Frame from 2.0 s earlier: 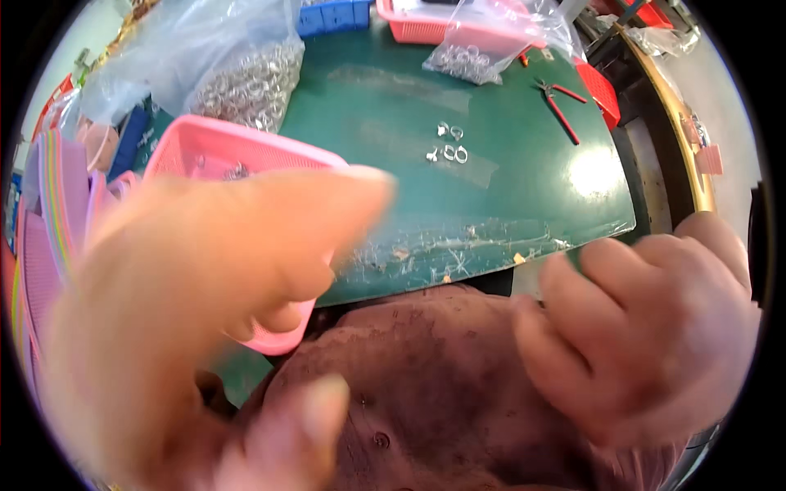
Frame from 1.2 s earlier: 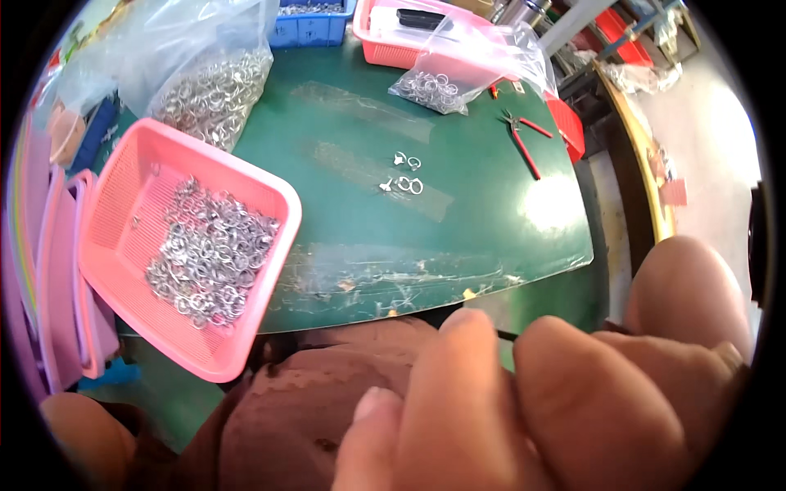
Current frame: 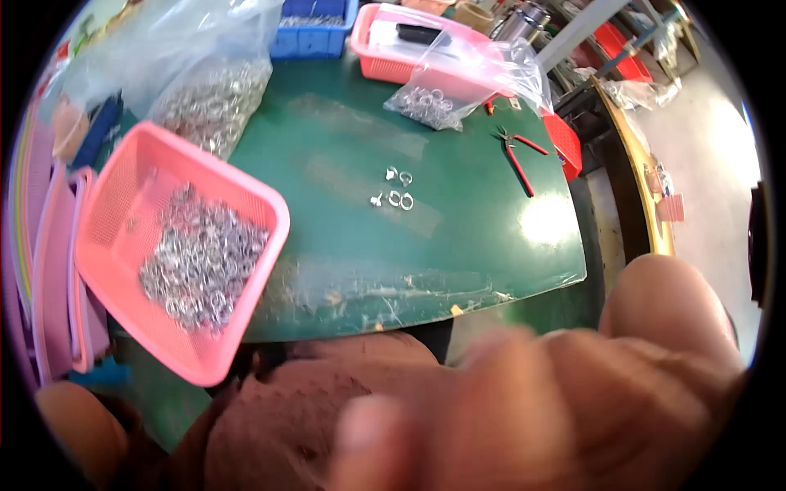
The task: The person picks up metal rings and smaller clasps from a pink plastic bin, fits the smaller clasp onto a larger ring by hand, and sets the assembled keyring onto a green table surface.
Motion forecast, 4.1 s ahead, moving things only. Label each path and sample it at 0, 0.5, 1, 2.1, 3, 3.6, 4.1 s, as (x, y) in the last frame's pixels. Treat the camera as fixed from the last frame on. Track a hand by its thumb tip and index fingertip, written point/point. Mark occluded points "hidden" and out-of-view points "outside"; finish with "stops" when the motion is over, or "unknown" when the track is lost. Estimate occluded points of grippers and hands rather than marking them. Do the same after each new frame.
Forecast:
silver ring clasp: (407, 201) (407, 201) (415, 203) (289, 192) hidden hidden hidden
silver ring clasp: (377, 199) (377, 199) (377, 199) hidden (390, 213) (387, 211) (388, 190)
right hand: (490, 378)/(475, 371) (502, 236)/(492, 213) (420, 208)/(415, 194) (327, 184)/(321, 159) (401, 217)/(393, 198) (399, 214)/(389, 199) (392, 194)/(384, 191)

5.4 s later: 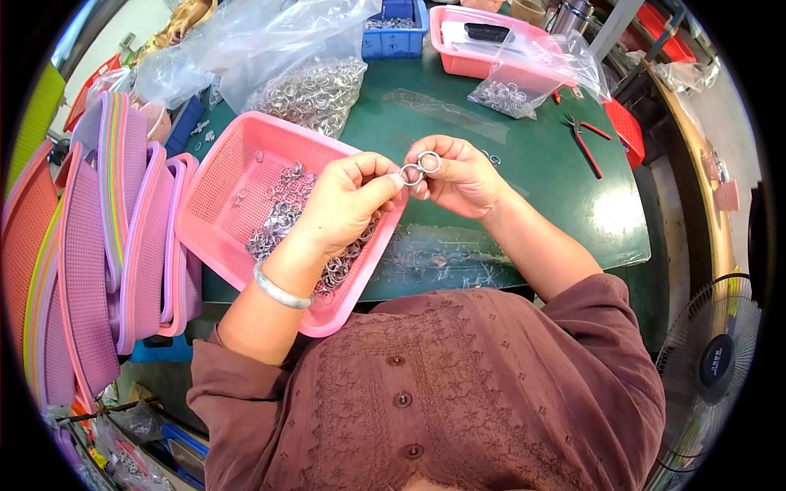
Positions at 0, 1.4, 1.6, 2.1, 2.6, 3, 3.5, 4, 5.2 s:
silver ring clasp: hidden (481, 156) (477, 150) (400, 171) (381, 163) (353, 171) (327, 176) (321, 185) (317, 204)
silver ring clasp: (494, 160) hidden hidden (389, 154) (363, 157) (339, 167) (310, 172) (305, 181) hidden
left hand: (400, 178)/(402, 181) (361, 158)/(367, 153) (371, 159)/(375, 155) (385, 168)/(390, 138) (357, 164)/(366, 141) (338, 177)/(345, 150) (314, 177)/(319, 162) (310, 187)/(314, 168) (319, 214)/(321, 176)
right hand: (431, 158)/(416, 154) (489, 161)/(487, 151) (478, 154)/(479, 153) (406, 152)/(394, 155) (398, 147)/(379, 144) (370, 154)/(352, 151) (350, 161)/(331, 159) (332, 182)/(324, 175) (330, 202)/(332, 205)

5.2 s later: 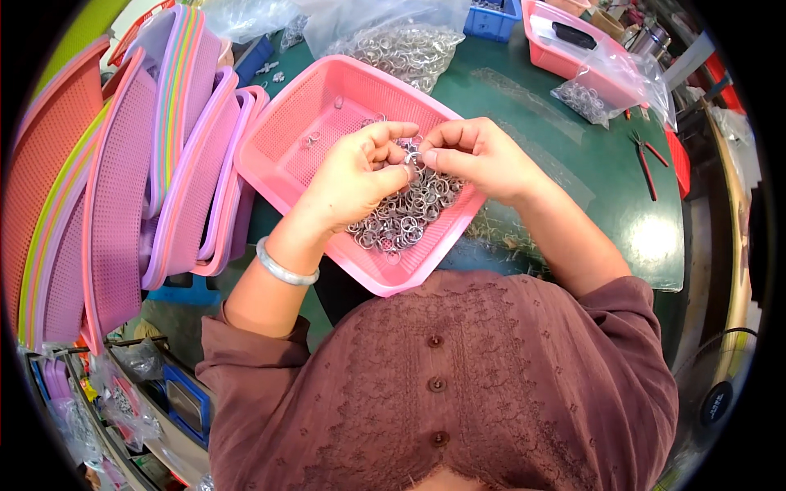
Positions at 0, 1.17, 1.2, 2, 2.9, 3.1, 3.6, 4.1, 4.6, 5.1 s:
silver ring clasp: (414, 157) (424, 131) (424, 131) (633, 58) hidden hidden hidden hidden hidden hidden
left hand: (411, 168)/(416, 131) (413, 143)/(417, 142) (412, 143)/(416, 142) (472, 360)/(519, 332) (360, 258)/(352, 237) (364, 244)/(353, 249) stops
right hand: (426, 159)/(424, 162) (436, 134)/(429, 136) (434, 135)/(428, 136) (638, 60)/(638, 61) (460, 209)/(446, 212) (456, 212)/(433, 219) (394, 180)/(383, 180) (414, 210)/(374, 200) (412, 214)/(399, 214) (343, 166)/(330, 158)

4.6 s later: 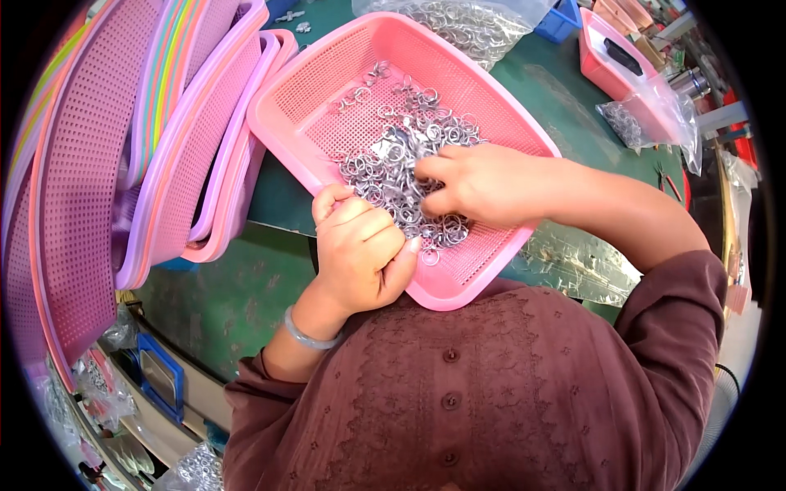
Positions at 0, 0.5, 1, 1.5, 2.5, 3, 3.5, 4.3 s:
right hand: (457, 210)/(441, 207) (380, 141)/(365, 128) (504, 239)/(497, 237) (456, 143)/(441, 126) (407, 128)/(399, 122) (422, 90)/(414, 91) (558, 150)/(552, 138) (575, 182)/(572, 172)

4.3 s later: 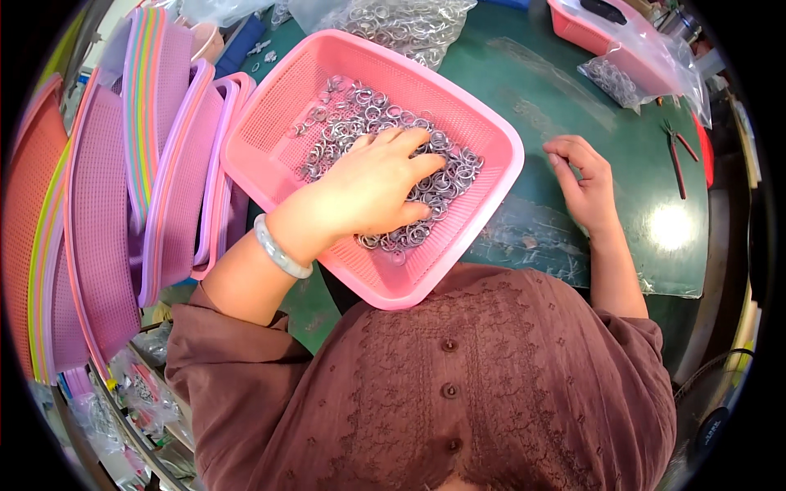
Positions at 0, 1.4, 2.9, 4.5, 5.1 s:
left hand: (422, 198)/(444, 154) (418, 118)/(405, 112) (411, 124)/(407, 124) (441, 191)/(454, 150) (400, 146)/(404, 127)

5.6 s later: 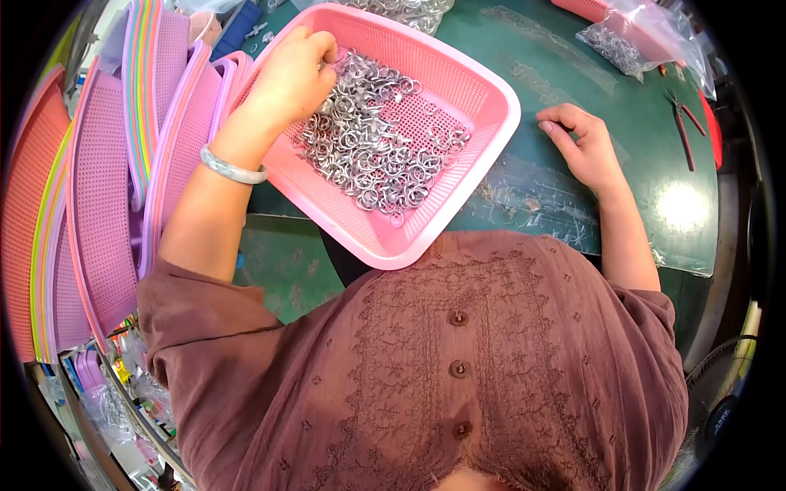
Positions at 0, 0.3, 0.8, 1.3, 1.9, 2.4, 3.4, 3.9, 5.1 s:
pink perforated basket of metal rings: (372, 131) (372, 131) (372, 131) (372, 131) (372, 131) (372, 131) (372, 131) (372, 131) (371, 113)
left hand: (327, 67)/(331, 57) (357, 135)/(377, 82) (375, 191)/(402, 128) (380, 180)/(393, 133) (370, 165)/(378, 127) (366, 167)/(376, 134) (361, 136)/(377, 121) (348, 115)/(348, 97) (292, 83)/(266, 59)
right hand: (548, 125)/(544, 117) (550, 126)/(545, 118) (550, 127)/(545, 119) (549, 127)/(544, 119) (547, 126)/(542, 119) (548, 126)/(543, 118) (550, 128)/(544, 119) (549, 131)/(544, 122) (497, 95)/(497, 108)

